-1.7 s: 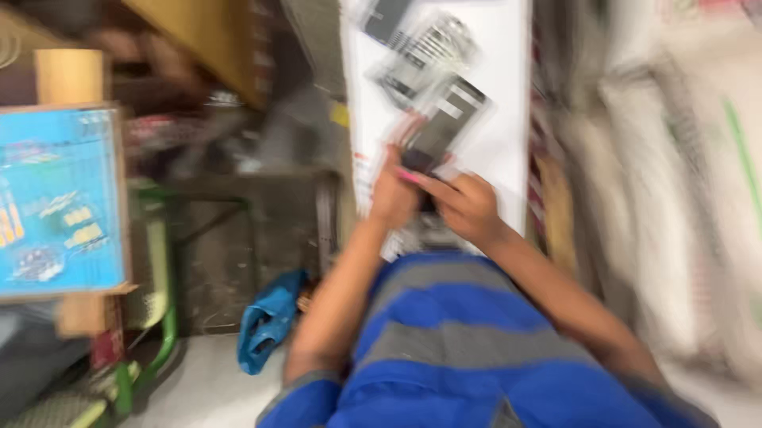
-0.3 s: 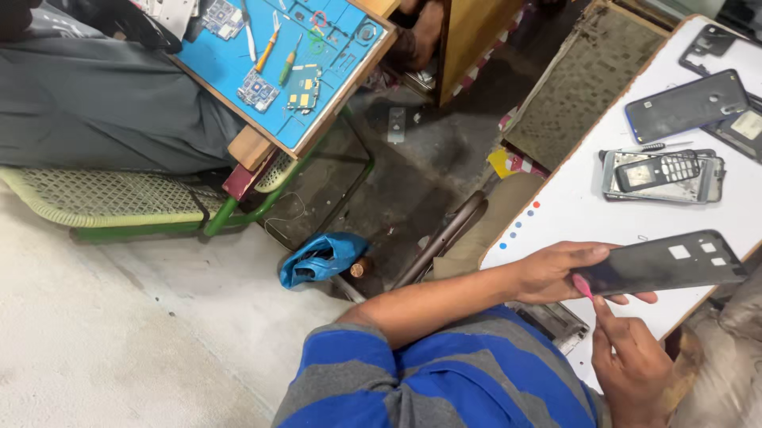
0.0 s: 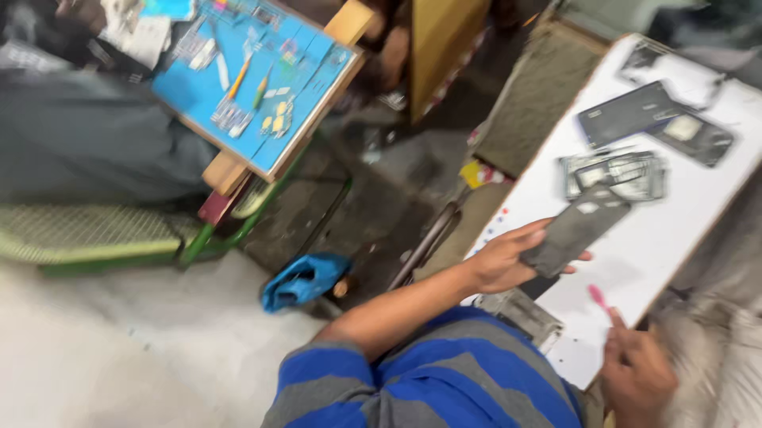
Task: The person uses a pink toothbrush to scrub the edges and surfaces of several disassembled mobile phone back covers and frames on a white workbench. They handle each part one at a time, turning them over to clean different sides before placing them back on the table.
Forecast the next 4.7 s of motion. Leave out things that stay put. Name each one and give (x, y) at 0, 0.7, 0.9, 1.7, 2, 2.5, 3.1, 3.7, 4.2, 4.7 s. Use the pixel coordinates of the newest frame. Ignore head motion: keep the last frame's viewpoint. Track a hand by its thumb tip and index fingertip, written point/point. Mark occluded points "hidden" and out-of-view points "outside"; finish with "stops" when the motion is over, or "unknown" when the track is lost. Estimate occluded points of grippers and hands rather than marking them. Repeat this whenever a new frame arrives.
pink toothbrush: (614, 317) (602, 317) (566, 310) (595, 314) (597, 303) (592, 301) (599, 292) (600, 299) stops
dark gray phone back cover: (575, 229) (575, 238) (583, 246) (558, 234) (551, 230) (552, 216) (567, 231) (562, 249) stops
left hand: (539, 228)/(578, 220) (545, 225)/(594, 242) (557, 237)/(600, 252) (538, 223)/(574, 232) (537, 231)/(550, 217) (536, 242)/(552, 210) (533, 214)/(562, 222) (537, 215)/(561, 230) stops
right hand: (613, 328)/(610, 313) (592, 329)/(597, 310) (567, 328)/(569, 311) (588, 323)/(589, 318) (589, 314)/(599, 294) (588, 312)/(589, 296) (591, 313)/(595, 294) (590, 311)/(600, 291) stops

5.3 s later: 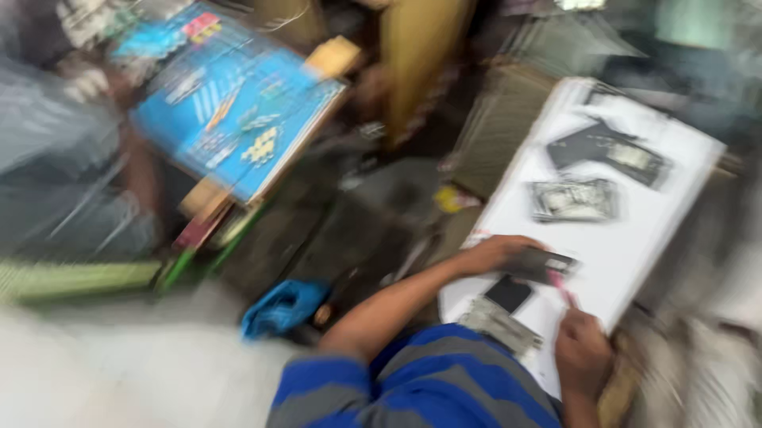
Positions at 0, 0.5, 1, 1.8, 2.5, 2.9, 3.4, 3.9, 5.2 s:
pink toothbrush: (569, 300) (574, 291) (570, 298) (566, 296) (597, 294) (577, 285) (583, 291) (535, 297) (543, 295)
dark gray phone back cover: (538, 264) (544, 254) (538, 258) (543, 271) (551, 263) (533, 260) (540, 262) (551, 276) (563, 273)
left hand: (525, 245)/(543, 251) (528, 239)/(548, 245) (526, 240)/(542, 247) (526, 248)/(542, 254) (524, 242)/(538, 242) (516, 250)/(528, 243) (529, 255)/(541, 249) (532, 259)/(546, 262) (537, 246)/(559, 254)
right hand: (568, 317)/(567, 317) (570, 303)/(571, 299) (566, 305)/(570, 289) (563, 296)/(559, 285) (585, 301)/(588, 291) (567, 291)/(569, 285) (577, 300)/(584, 285) (548, 302)/(542, 291) (554, 300)/(548, 282)

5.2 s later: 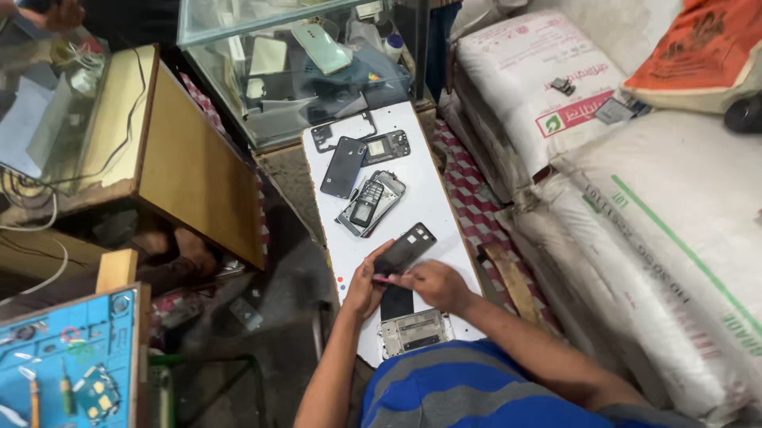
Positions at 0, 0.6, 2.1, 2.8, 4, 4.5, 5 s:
pink toothbrush: (402, 282) (402, 275) (408, 266) (415, 259) (423, 279) (443, 266) (426, 253)
dark gray phone back cover: (402, 252) (394, 247) (397, 243) (378, 227) (382, 263) (389, 291) (372, 245)
left hand: (365, 257)/(391, 242) (361, 253)/(382, 237) (360, 256)/(380, 240) (347, 250)/(360, 225) (356, 268)/(357, 258) (371, 275)/(366, 271) (354, 242)/(378, 220)
right hand: (413, 275)/(394, 271) (413, 274)/(396, 266) (414, 261)/(394, 255) (414, 260)/(417, 262) (439, 277)/(432, 275) (438, 276)/(448, 271) (415, 260)/(415, 243)

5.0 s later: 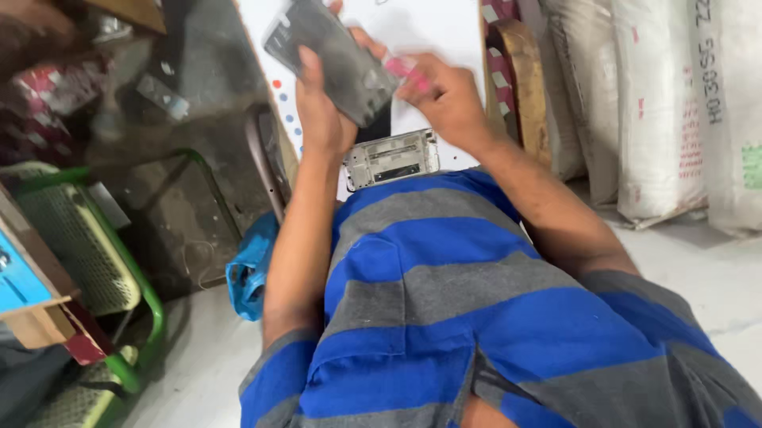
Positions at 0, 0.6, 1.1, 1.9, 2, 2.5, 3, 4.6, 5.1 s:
pink toothbrush: (417, 78) (389, 113) outside outside outside (666, 110) (553, 70) hidden (413, 87)
dark gray phone back cover: (332, 62) (301, 62) (298, 71) (325, 60) (330, 62) (353, 49) stops
blue-gray phone back cover: outside outside outside outside outside outside hidden hidden (371, 44)
black keypad phone faceplate: outside outside outside outside outside outside hidden hidden (376, 60)
left hand: (299, 57)/(342, 15) (244, 74)/(310, 25) (243, 83)/(304, 27) (275, 69)/(305, 26) (289, 69)/(305, 34) (337, 67)/(332, 70) (326, 71)/(336, 106) (326, 204)/(337, 213) (320, 45)/(334, 25)
right hand: (400, 91)/(402, 61) (401, 106)/(375, 105) (546, 5)/outside outside outside (706, 86)/(687, 95) (552, 50)/(528, 52) unknown

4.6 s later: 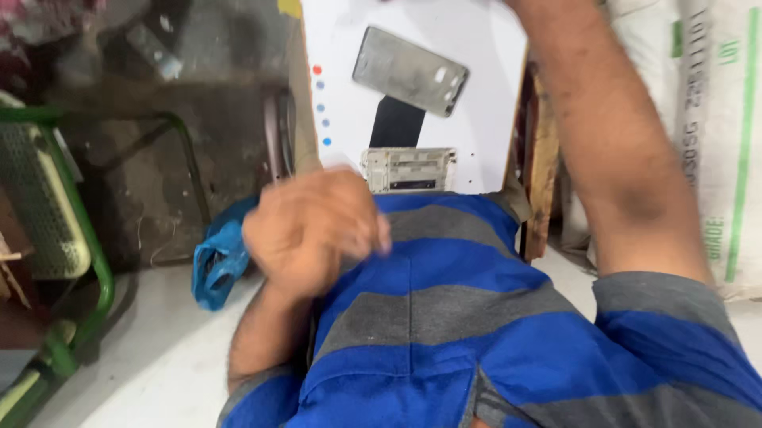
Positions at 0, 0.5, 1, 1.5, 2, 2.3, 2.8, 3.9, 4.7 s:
pink toothbrush: hidden (472, 109) (457, 122) (557, 67) (489, 117) (488, 78) (418, 119) (440, 134) (510, 116)
blue-gray phone back cover: hidden (427, 51) (306, 81) (329, 77) (382, 71) (420, 78) (421, 66) (436, 93) (423, 106)
black keypad phone faceplate: hidden (440, 73) (451, 91) (474, 60) stops
left hand: (378, 215)/(390, 228) (386, 41)/(398, 23) (261, 97)/(268, 59) (275, 113)/(285, 66) (324, 92)/(354, 48) (368, 89)/(404, 54) (356, 81)/(397, 48) (386, 104)/(418, 78) (366, 111)/(406, 81)

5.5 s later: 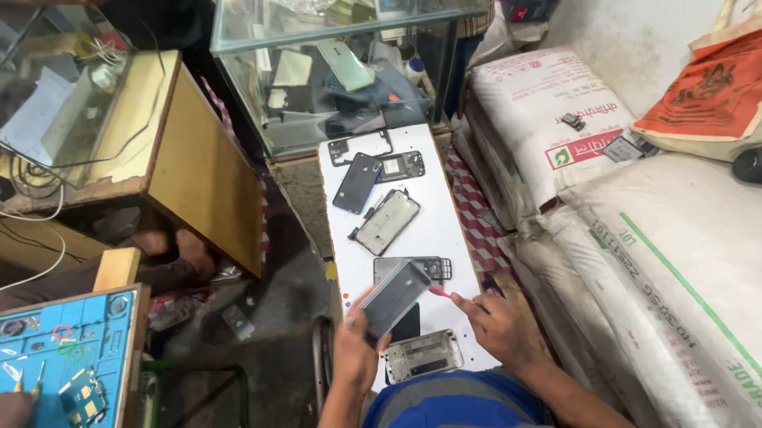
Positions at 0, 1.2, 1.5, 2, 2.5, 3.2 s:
pink toothbrush: (460, 300) (484, 273) (520, 248) (467, 289) (470, 269) (413, 326)
blue-gray phone back cover: (392, 300) (404, 295) (397, 301) (434, 323) (319, 289) (349, 285)
left hand: (354, 304)/(377, 289) (366, 307)/(387, 283) (358, 310)/(381, 287) (422, 336)/(429, 322) (274, 292)/(325, 261) (303, 289)/(363, 258)
right hand: (469, 310)/(452, 294) (479, 284)/(472, 273) (519, 259)/(520, 236) (453, 303)/(449, 284) (471, 283)/(468, 255) (424, 324)/(410, 320)

